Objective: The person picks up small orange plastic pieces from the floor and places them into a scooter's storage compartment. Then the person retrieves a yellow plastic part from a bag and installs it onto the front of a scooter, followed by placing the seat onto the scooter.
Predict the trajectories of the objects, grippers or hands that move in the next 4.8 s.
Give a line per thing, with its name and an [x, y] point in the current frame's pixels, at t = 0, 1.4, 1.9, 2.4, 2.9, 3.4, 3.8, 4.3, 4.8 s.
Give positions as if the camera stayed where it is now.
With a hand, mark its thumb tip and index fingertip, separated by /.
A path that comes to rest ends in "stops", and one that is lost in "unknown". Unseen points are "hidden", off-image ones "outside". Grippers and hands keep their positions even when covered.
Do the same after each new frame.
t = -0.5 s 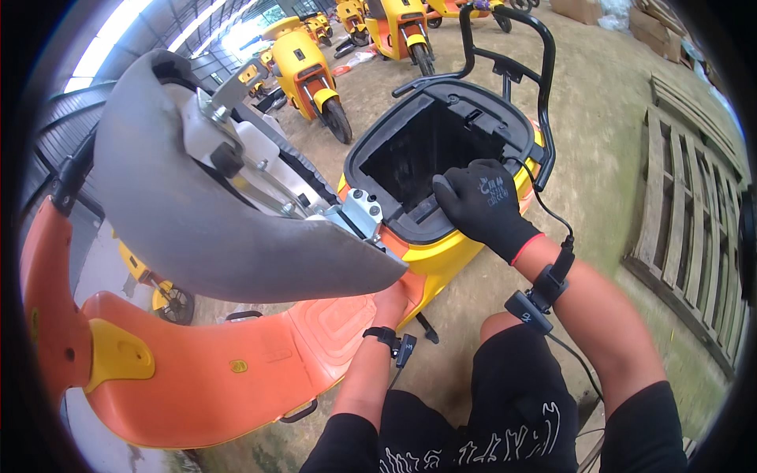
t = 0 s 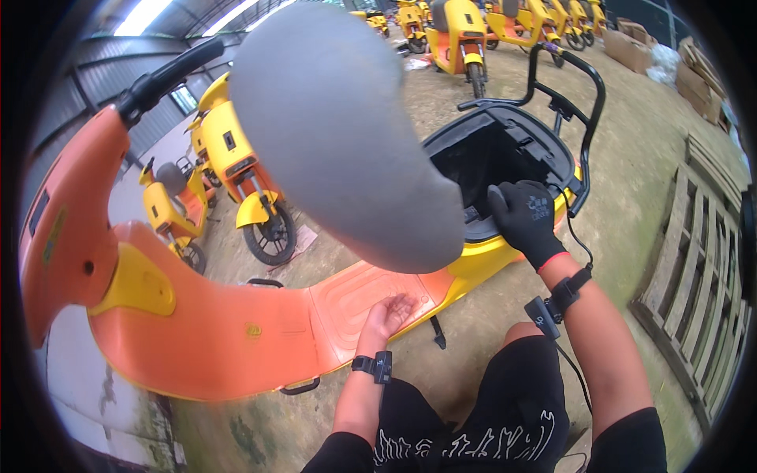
small orange plastic cap: hidden [387, 298] [391, 294] hidden hidden hidden [413, 248] [418, 243] hidden
left hand: [394, 296]/[401, 295] [392, 303]/[390, 302] [393, 295]/[390, 295] [405, 245]/[399, 248] [408, 232]/[407, 242] [411, 243]/[408, 240] [408, 240]/[412, 242] [413, 236]/[416, 239] [387, 245]/[390, 246]
right hand: [492, 191]/[503, 203] [497, 190]/[508, 200] [503, 194]/[510, 195] [504, 202]/[509, 193] [509, 208]/[515, 186] [513, 205]/[522, 184] [514, 207]/[522, 188] [513, 209]/[520, 195] [502, 203]/[509, 196]

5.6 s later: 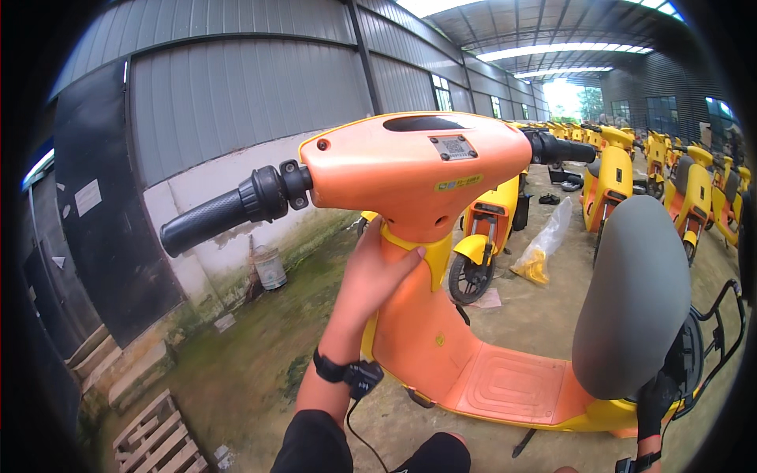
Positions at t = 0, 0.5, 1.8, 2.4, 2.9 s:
left hand: [418, 251]/[390, 219] [374, 248]/[374, 231] [365, 455]/[382, 441] [181, 242]/[191, 284] [209, 308]/[219, 296]
right hand: [652, 380]/[657, 375] [650, 384]/[656, 375] [512, 289]/[516, 298] [530, 331]/[535, 342] [495, 341]/[499, 357]

